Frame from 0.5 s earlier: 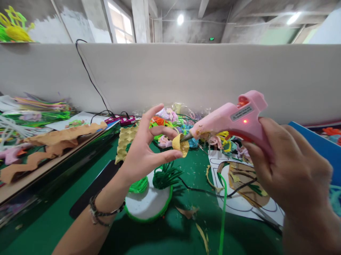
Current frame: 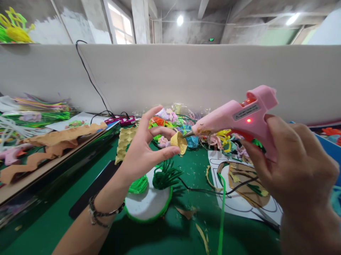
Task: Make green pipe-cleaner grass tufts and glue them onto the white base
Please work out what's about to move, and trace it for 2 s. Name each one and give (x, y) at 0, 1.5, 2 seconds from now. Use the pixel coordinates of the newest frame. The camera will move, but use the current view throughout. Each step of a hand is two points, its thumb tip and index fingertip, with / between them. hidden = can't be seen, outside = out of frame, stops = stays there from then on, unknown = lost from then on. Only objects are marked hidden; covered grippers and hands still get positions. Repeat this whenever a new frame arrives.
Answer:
pink hot glue gun: (241, 118) outside (333, 98)
small yellow cardboard cup: (179, 143) (198, 158) (207, 165)
left hand: (182, 147)/(163, 107) (202, 160)/(191, 141) (188, 168)/(182, 162)
right hand: (240, 140)/(258, 112) (319, 131)/outside (304, 136)/(340, 107)

